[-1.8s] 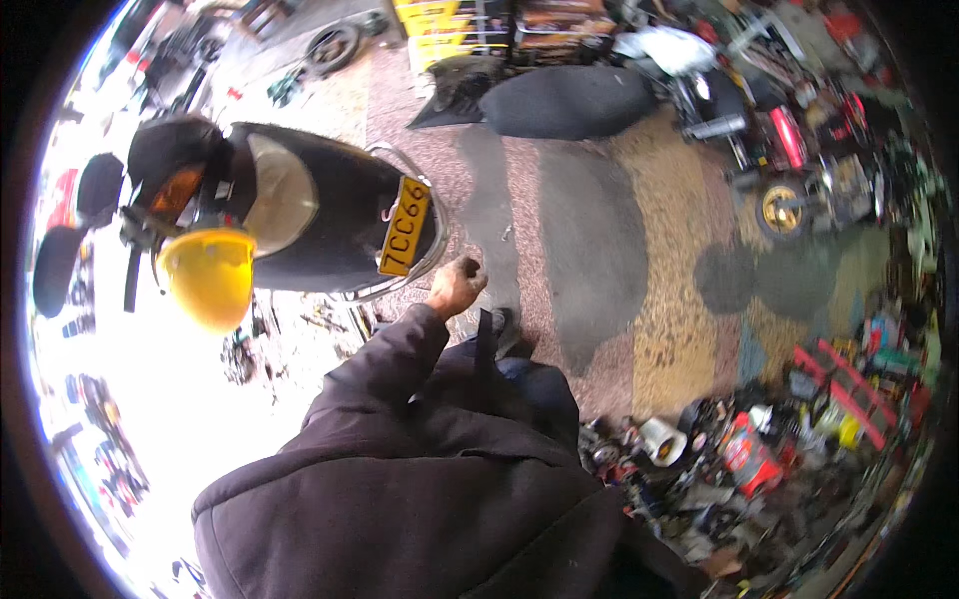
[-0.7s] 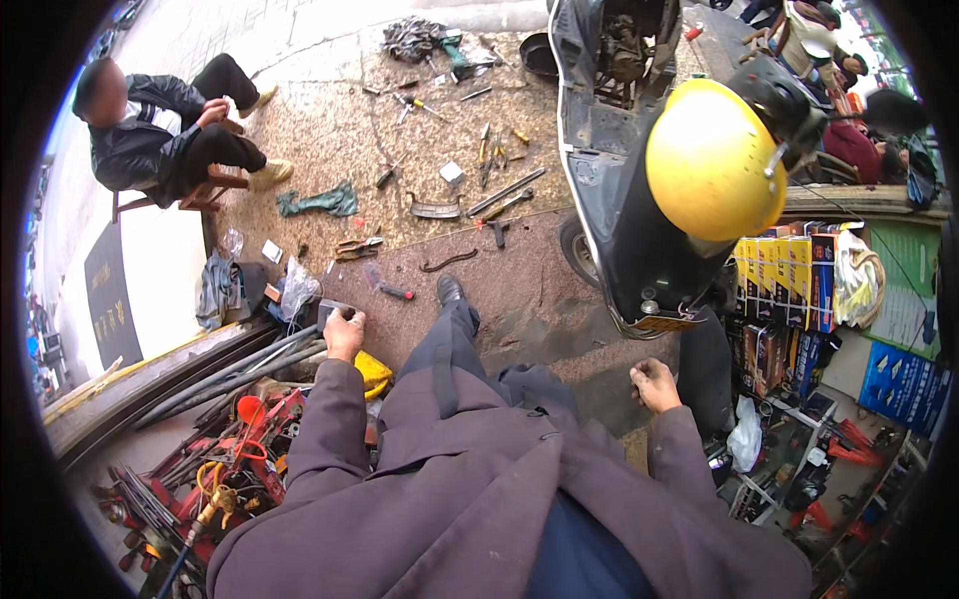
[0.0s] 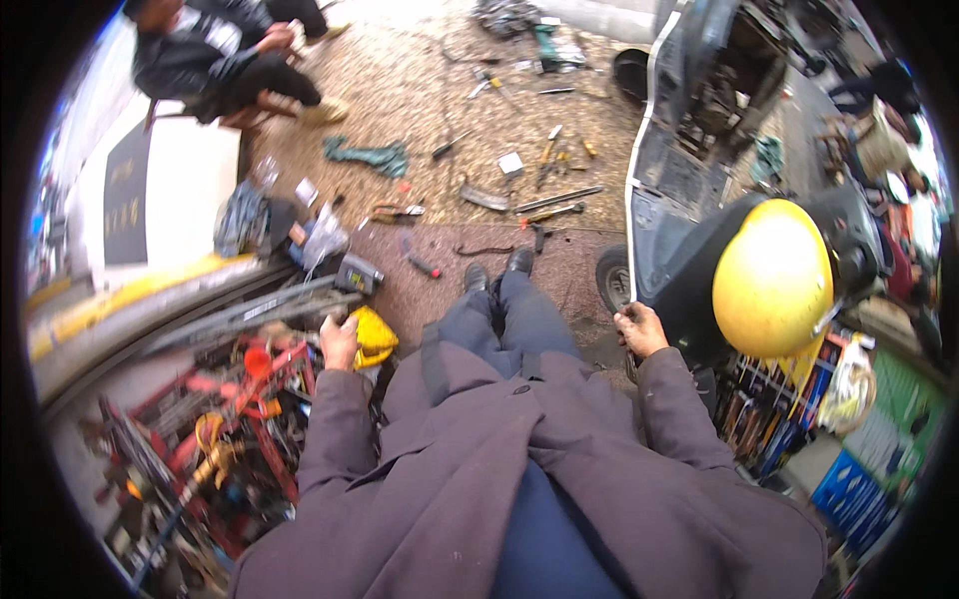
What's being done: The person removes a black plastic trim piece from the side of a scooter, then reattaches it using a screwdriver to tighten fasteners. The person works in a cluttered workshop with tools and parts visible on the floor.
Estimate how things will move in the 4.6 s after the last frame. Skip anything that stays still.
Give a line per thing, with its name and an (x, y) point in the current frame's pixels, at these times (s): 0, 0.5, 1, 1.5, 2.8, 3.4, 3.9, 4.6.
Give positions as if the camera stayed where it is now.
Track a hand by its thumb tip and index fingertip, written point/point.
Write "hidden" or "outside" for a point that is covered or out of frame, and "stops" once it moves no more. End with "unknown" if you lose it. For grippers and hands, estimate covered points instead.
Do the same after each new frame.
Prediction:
left hand: (352, 317)/(348, 314) (383, 354)/(377, 356) (350, 354)/(346, 354) (357, 264)/(354, 263) (513, 100)/(510, 93) (635, 356)/(636, 345) (686, 422)/(687, 412) (716, 386)/(713, 376)
right hand: (616, 318)/(619, 319) (619, 292)/(624, 293) (591, 310)/(598, 309) (611, 324)/(614, 330) (495, 374)/(486, 375) (446, 438)/(442, 433) (537, 506)/(534, 506) (687, 453)/(682, 455)

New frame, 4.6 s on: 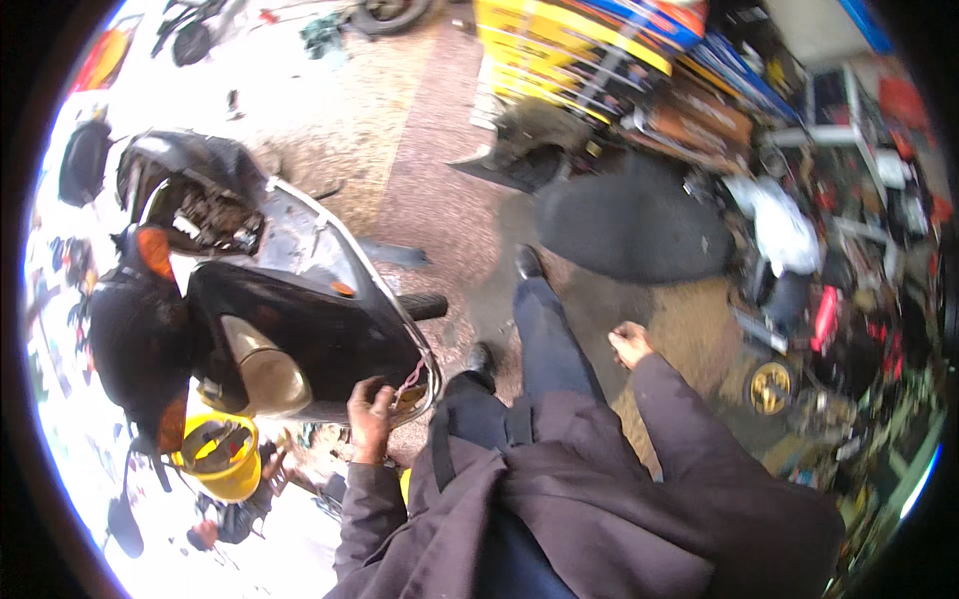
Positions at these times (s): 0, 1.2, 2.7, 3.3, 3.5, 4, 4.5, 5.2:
left hand: (387, 390)/(383, 380) (477, 492)/(476, 491) (544, 505)/(548, 505) (458, 528)/(460, 526) (404, 526)/(408, 525) (285, 494)/(286, 492) (201, 409)/(203, 405) (173, 327)/(176, 324)
right hand: (609, 335)/(613, 339) (558, 292)/(565, 287) (416, 418)/(416, 414) (380, 433)/(381, 431) (353, 432)/(357, 430) (301, 423)/(306, 421) (247, 394)/(253, 392) (241, 348)/(247, 352)

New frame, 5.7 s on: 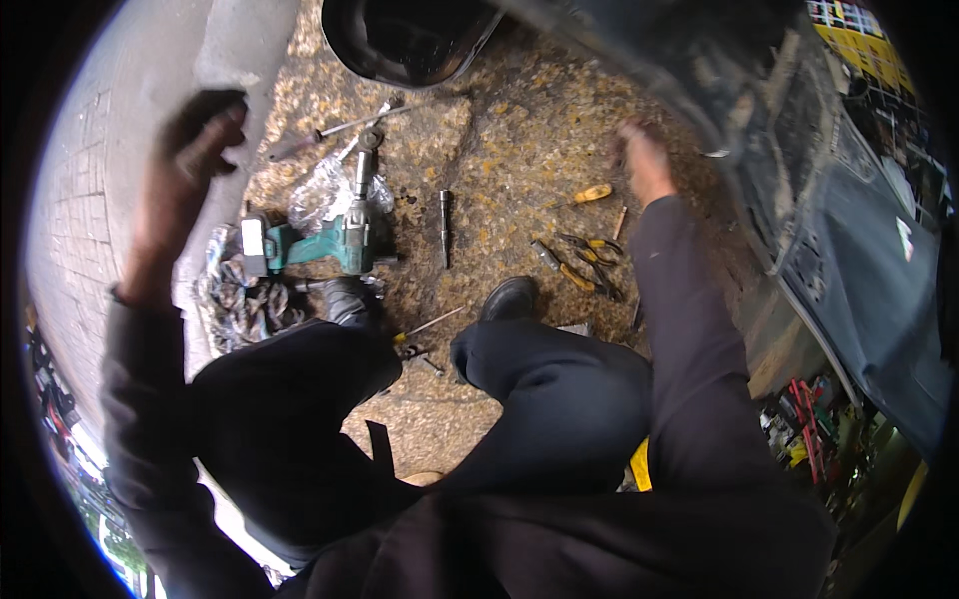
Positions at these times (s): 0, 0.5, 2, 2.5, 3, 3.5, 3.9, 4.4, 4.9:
long black plastic trim panel: hidden hidden hidden (631, 186) (649, 260) (681, 274) (624, 208) (606, 158) (622, 114)
left hand: (225, 116)/(237, 100) (153, 142)/(143, 130) (262, 97)/(260, 75) (482, 117)/(465, 86) (560, 181)/(580, 142) (534, 208)/(545, 158) (466, 128)/(460, 5) (435, 38)/outside outside
right hand: (620, 123)/(620, 129) (671, 84)/(661, 73) (685, 132)/(684, 125) (621, 223)/(620, 217) (633, 309)/(632, 300) (789, 355)/(743, 316) (755, 281)/(727, 264) (718, 232)/(691, 215) (680, 165)/(665, 150)

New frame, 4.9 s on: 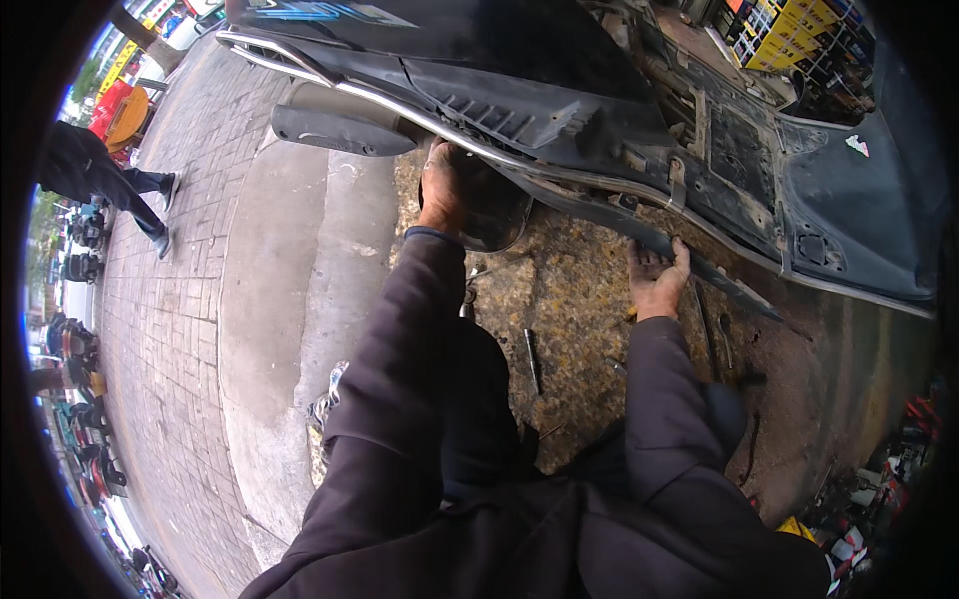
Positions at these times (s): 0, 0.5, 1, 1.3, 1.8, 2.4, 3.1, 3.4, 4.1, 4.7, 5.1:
long black plastic trim panel: (614, 219) (606, 212) (607, 249) (642, 261) (748, 261) (719, 265) (677, 260) (669, 252) (646, 243) (624, 247) (644, 232)
left hand: (462, 144)/(473, 138) (436, 143)/(458, 142) (386, 152)/(402, 160) (409, 156)/(413, 168) (493, 191)/(486, 191) (563, 280)/(563, 259) (540, 228)/(545, 215) (529, 224)/(529, 212) (500, 223)/(500, 209) (491, 213)/(485, 202) (508, 190)/(509, 180)
right hand: (678, 241)/(666, 237) (669, 231)/(659, 228) (638, 244)/(632, 247) (655, 256)/(665, 262) (709, 250)/(729, 264) (683, 254)/(695, 273) (695, 253)/(692, 255) (687, 246)/(683, 242) (660, 241)/(660, 236) (646, 237)/(643, 245) (672, 224)/(665, 234)

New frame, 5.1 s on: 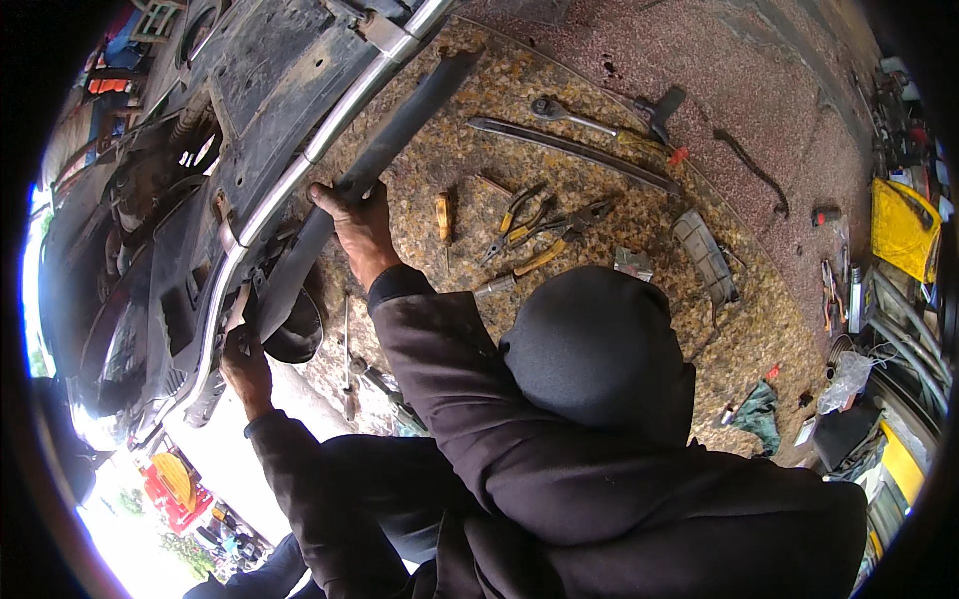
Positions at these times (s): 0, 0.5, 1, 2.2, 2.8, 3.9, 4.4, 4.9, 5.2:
long black plastic trim panel: (342, 195) (327, 177) (342, 202) (349, 227) (305, 213) (268, 250) (273, 240) (262, 263) (269, 255)
left hand: (251, 335)/(246, 326) (250, 333)/(244, 324) (253, 351)/(252, 344) (256, 356)/(257, 350) (251, 332)/(243, 317) (216, 361)/(202, 386) (223, 360)/(226, 342) (221, 360)/(224, 343) (219, 356)/(222, 333)
right hand: (314, 186)/(347, 176) (296, 180)/(337, 159) (348, 143)/(410, 144) (485, 55)/(486, 70) (436, 44)/(421, 39) (415, 75)/(407, 66) (431, 60)/(427, 47) (408, 68)/(430, 56) (389, 73)/(391, 64)

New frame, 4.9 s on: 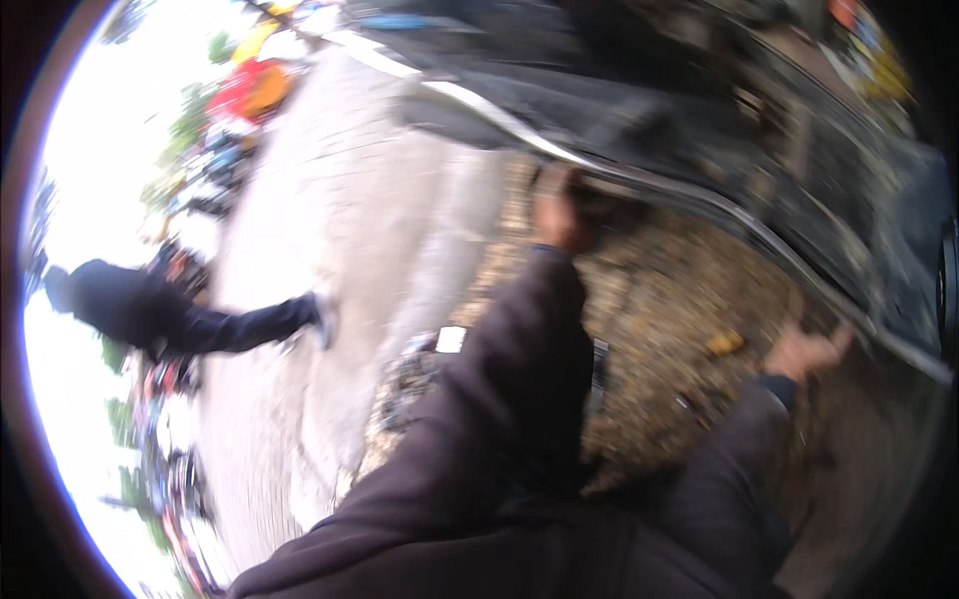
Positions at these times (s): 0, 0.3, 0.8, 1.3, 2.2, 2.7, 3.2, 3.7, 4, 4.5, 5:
long black plastic trim panel: (697, 214) (704, 220) (707, 218) (709, 220) (695, 236) (706, 228) (702, 221) (698, 221) (689, 231) (692, 241) (706, 230)
left hand: (577, 169)/(578, 162) (566, 159)/(587, 157) (548, 148)/(591, 150) (549, 151)/(601, 157) (520, 129)/(541, 121) (525, 122)/(545, 116) (520, 119)/(542, 118) (523, 111)/(541, 104) (523, 114)/(547, 99) (522, 109)/(545, 91) (526, 110)/(552, 95)
right hand: (848, 311)/(845, 308) (847, 302)/(839, 284) (856, 323)/(847, 301) (859, 328)/(848, 302) (855, 349)/(846, 332) (851, 338)/(838, 321) (853, 326)/(836, 315) (843, 351)/(833, 321) (823, 372)/(819, 345) (818, 405)/(822, 376) (844, 365)/(836, 344)

